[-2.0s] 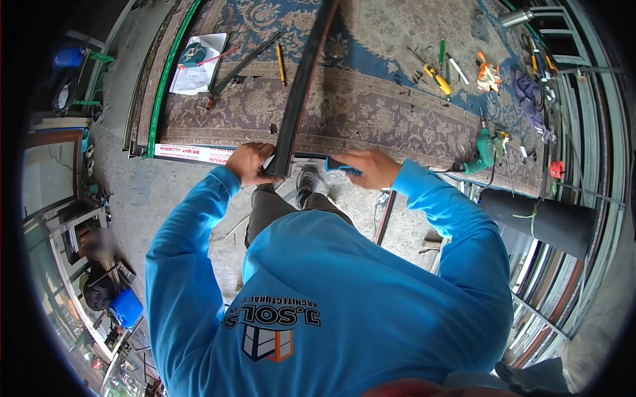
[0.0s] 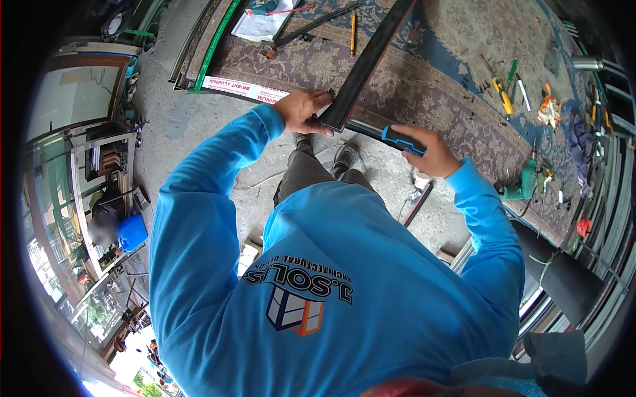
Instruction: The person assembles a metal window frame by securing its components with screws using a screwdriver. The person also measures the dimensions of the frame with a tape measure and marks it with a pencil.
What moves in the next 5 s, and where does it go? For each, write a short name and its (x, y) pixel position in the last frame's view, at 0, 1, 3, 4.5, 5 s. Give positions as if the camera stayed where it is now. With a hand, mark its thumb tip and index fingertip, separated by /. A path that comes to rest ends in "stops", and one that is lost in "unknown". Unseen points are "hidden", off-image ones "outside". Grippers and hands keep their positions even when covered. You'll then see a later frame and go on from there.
blue-handled screwdriver: (394, 139) (394, 142) (374, 152) (371, 161) (385, 154)
long black aluminum profile: (373, 55) (361, 62) (353, 72) (348, 67) (356, 56)
three-sided aluminum frame with green and white film: (219, 35) (219, 40) (267, 12) (191, 43) (203, 28)
left hand: (327, 135)/(329, 103) (321, 131)/(327, 101) (312, 155)/(314, 125) (316, 152)/(314, 122) (321, 147)/(323, 115)
right hand: (406, 156)/(393, 129) (410, 144)/(391, 135) (387, 167)/(375, 150) (390, 172)/(371, 168) (398, 157)/(389, 146)

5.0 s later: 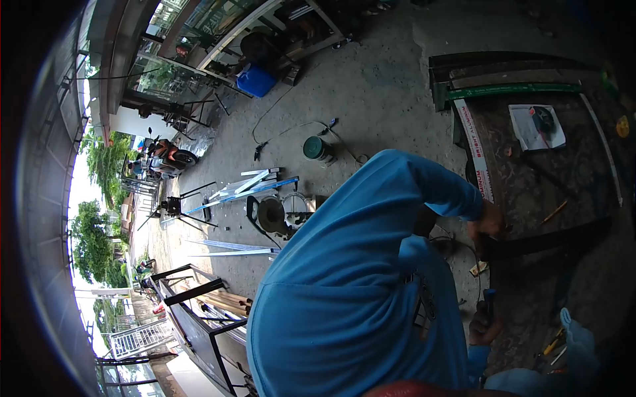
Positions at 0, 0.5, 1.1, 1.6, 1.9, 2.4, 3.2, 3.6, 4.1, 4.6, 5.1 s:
blue-handled screwdriver: (489, 300) (489, 290) (484, 285) (491, 287) (493, 284) (487, 286) (492, 292) (485, 292) stops
long black aluminum profile: (552, 240) (548, 235) (548, 236) (536, 234) (538, 231) (541, 230) (535, 239) stops
three-sided aluminum frame with green and white film: (517, 89) (513, 83) (519, 96) (524, 115) (525, 114) (523, 112) (527, 123) (526, 124) (526, 122) (525, 121) (521, 119)
left hand: (476, 255)/(498, 239) (470, 247)/(492, 233) (472, 241)/(491, 233) (477, 241)/(495, 235) (479, 238)/(497, 235) (476, 235)/(497, 233) (476, 248)/(495, 245) stops
right hand: (492, 311)/(494, 298) (480, 303)/(488, 287) (482, 299)/(482, 288) (486, 298)/(493, 288) (485, 297)/(489, 289) (488, 294)/(487, 287) (489, 302)/(498, 299) (494, 305)/(490, 304) stops

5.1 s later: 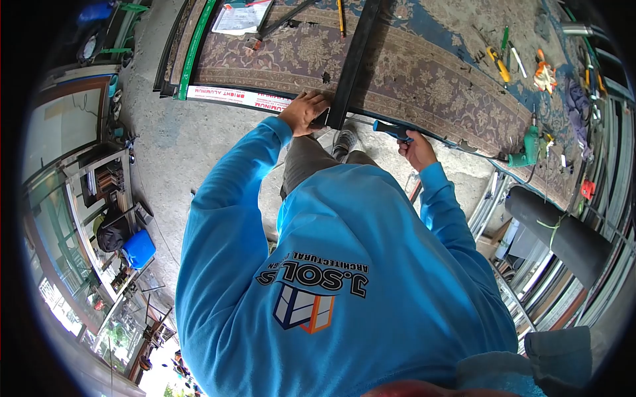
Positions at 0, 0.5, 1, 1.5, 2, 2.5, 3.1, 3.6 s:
blue-handled screwdriver: (385, 128) (383, 127) (383, 128) (382, 129) (376, 143) (396, 130) (434, 147) (436, 133)
long black aluminum profile: (359, 48) (357, 48) (356, 50) (355, 49) (349, 56) (364, 50) (398, 49) (405, 29)
three-sided aluminum frame with green and white film: (197, 38) (197, 38) (198, 39) (195, 39) (188, 48) (191, 52) (198, 16) (198, 16)
left hand: (322, 128)/(329, 104) (322, 128)/(327, 104) (321, 127)/(327, 104) (318, 127)/(328, 106) (307, 136)/(316, 115) (322, 128)/(338, 105) (306, 57)/(298, 32) outside
right hand: (408, 129)/(403, 133) (409, 128)/(402, 130) (402, 131)/(401, 131) (397, 142)/(399, 126) (387, 145)/(380, 150) (404, 143)/(404, 133) (440, 151)/(442, 142) (435, 125)/(442, 111)

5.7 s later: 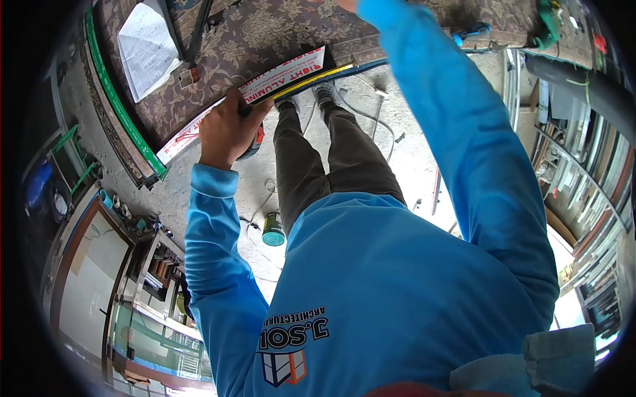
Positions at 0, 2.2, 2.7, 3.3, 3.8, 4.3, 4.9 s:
three-sided aluminum frame with green and white film: hidden hidden hidden (80, 227) (75, 121) hidden hidden
teal tape measure: hidden hidden hidden (63, 222) (81, 103) hidden hidden
yellow pencil: hidden hidden hidden (270, 108) (279, 108) outside hidden

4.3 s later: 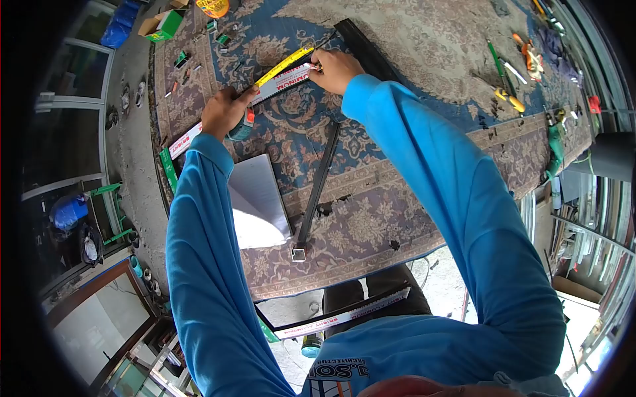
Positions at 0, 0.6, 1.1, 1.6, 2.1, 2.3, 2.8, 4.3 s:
three-sided aluminum frame with green and white film: (171, 177) (266, 210) stops
yellow pencil: (316, 66) (330, 45) (332, 54) (343, 64) (356, 76) (362, 81) hidden hidden
left hand: (255, 87)/(237, 103) (271, 86)/(248, 98) (271, 89)/(250, 105) (268, 88)/(248, 106) (270, 88)/(251, 104) (270, 89)/(252, 102) stops
right hand: (314, 72)/(317, 67) (316, 51)/(317, 49) (323, 63)/(328, 60) (321, 60)/(326, 57) (331, 31)/(333, 27) (348, 50)/(344, 52) (324, 40)/(328, 52) (320, 63)/(328, 61)

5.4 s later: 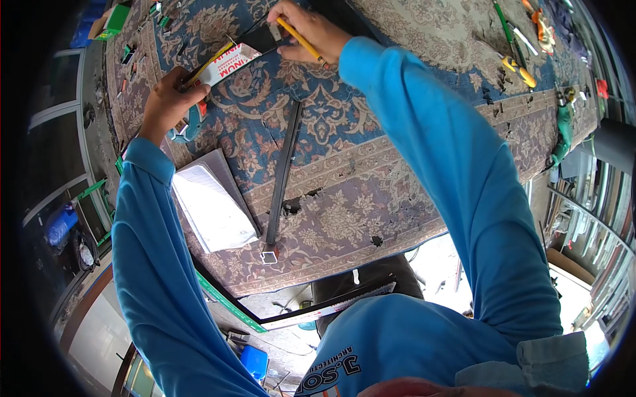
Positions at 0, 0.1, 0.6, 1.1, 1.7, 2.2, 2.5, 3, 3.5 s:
three-sided aluminum frame with green and white film: (207, 283) (207, 284) (138, 226) (168, 274) hidden (159, 363) (172, 305) (144, 264) (144, 264)
teal tape measure: (187, 121) (185, 122) (200, 174) (221, 170) (221, 170) (221, 170) (221, 170) (226, 165) (255, 193)
yellow pencil: (300, 40) (308, 32) (381, 197) (369, 310) hidden (256, 288) (255, 74) (319, 62) (298, 123)
small metal corner bracket: (275, 32) (282, 31) (298, 48) stops
left hand: (205, 87)/(194, 81) (203, 86)/(191, 82) (197, 132)/(180, 130) (280, 336)/(262, 312) unknown
right hand: (277, 48)/(270, 20) (287, 35)/(283, 17) (352, 194)/(345, 186) (363, 310)/(356, 298) unknown

